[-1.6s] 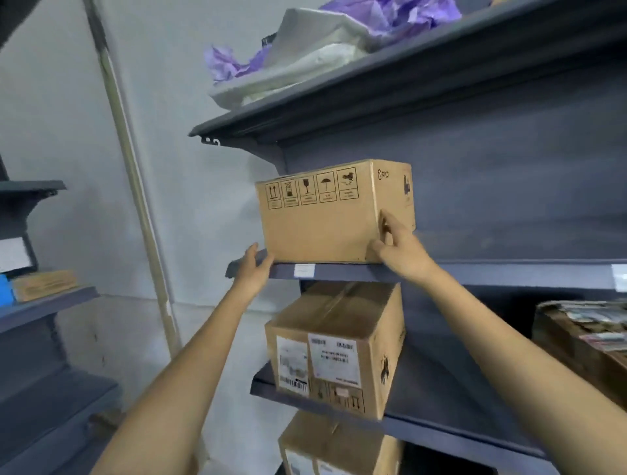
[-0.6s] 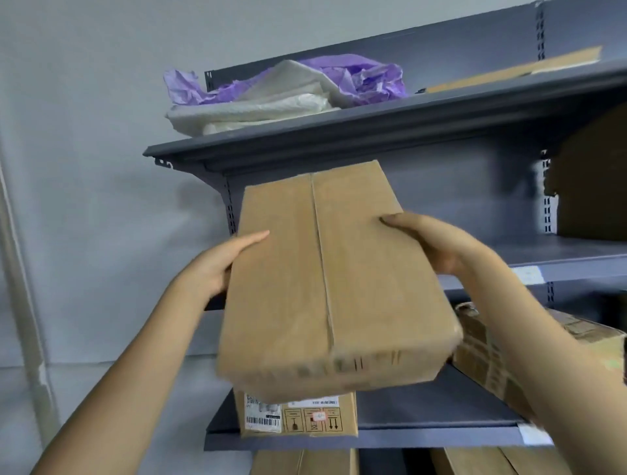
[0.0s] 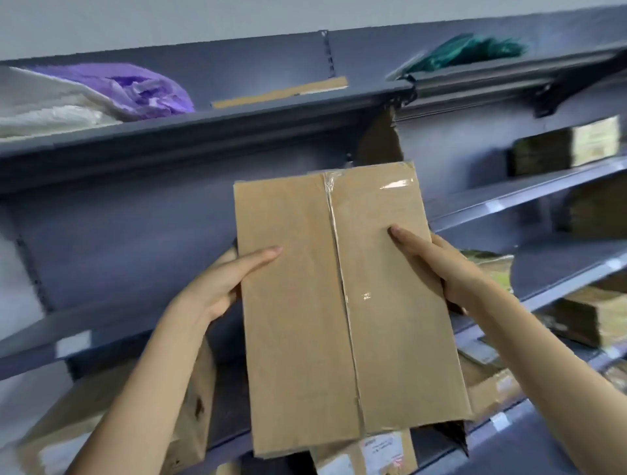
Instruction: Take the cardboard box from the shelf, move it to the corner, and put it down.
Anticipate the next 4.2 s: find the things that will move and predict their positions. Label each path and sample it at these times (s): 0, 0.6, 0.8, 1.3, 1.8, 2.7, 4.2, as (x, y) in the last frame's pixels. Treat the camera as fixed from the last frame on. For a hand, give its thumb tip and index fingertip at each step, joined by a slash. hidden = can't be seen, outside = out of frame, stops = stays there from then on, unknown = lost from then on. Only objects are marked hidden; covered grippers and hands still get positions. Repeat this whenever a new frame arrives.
brown cardboard box with handling symbols: (345, 309) outside outside outside outside outside outside
left hand: (280, 250)/(282, 237) outside outside outside outside outside outside
right hand: (392, 227)/(384, 233) outside outside outside outside outside outside

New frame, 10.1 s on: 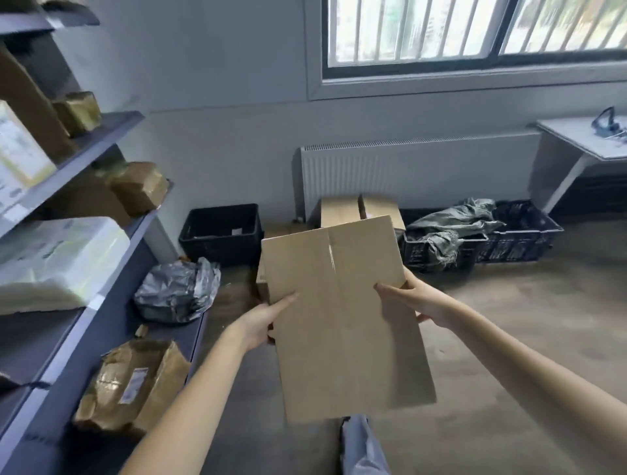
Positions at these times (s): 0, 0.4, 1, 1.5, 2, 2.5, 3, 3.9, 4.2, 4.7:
brown cardboard box with shipping labels: (346, 318) (308, 217) (272, 186) (288, 225) (290, 215) stops
left hand: (299, 294)/(301, 301) (273, 198)/(273, 206) (249, 184)/(251, 196) (278, 227)/(282, 236) (294, 211)/(296, 218) (238, 212)/(233, 218) (146, 352)/(150, 361) unknown
right hand: (375, 283)/(379, 263) (322, 174)/(322, 161) (271, 151)/(272, 146) (281, 202)/(280, 201) (296, 217)/(293, 215) (277, 189)/(273, 191) (166, 276)/(183, 274) unknown

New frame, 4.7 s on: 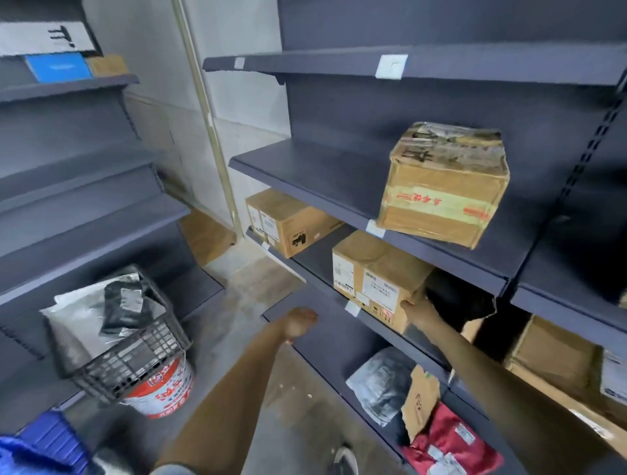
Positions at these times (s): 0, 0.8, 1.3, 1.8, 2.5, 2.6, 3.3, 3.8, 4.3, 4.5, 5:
brown cardboard box with shipping labels: (380, 276) (363, 282) (335, 292) (332, 370) hidden hidden hidden hidden hidden hidden hidden
left hand: (314, 318)/(314, 311) (313, 250)/(315, 265) (317, 266)/(319, 275) (308, 351)/(316, 355) unknown
right hand: (399, 301)/(418, 294) (408, 292)/(399, 304) (353, 300)/(366, 313) (358, 395)/(368, 417) unknown

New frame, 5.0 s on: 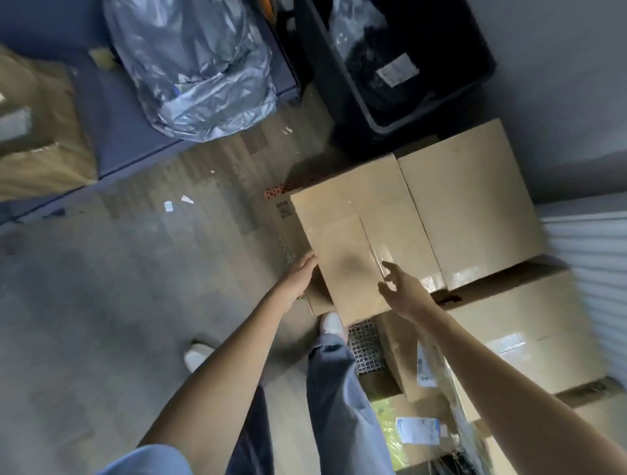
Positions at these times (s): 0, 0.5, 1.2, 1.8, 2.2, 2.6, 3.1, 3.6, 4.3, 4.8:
brown cardboard box with shipping labels: (364, 238) (375, 223) stops
left hand: (314, 255)/(314, 250) outside unknown
right hand: (378, 283)/(383, 261) outside/(22, 282) unknown

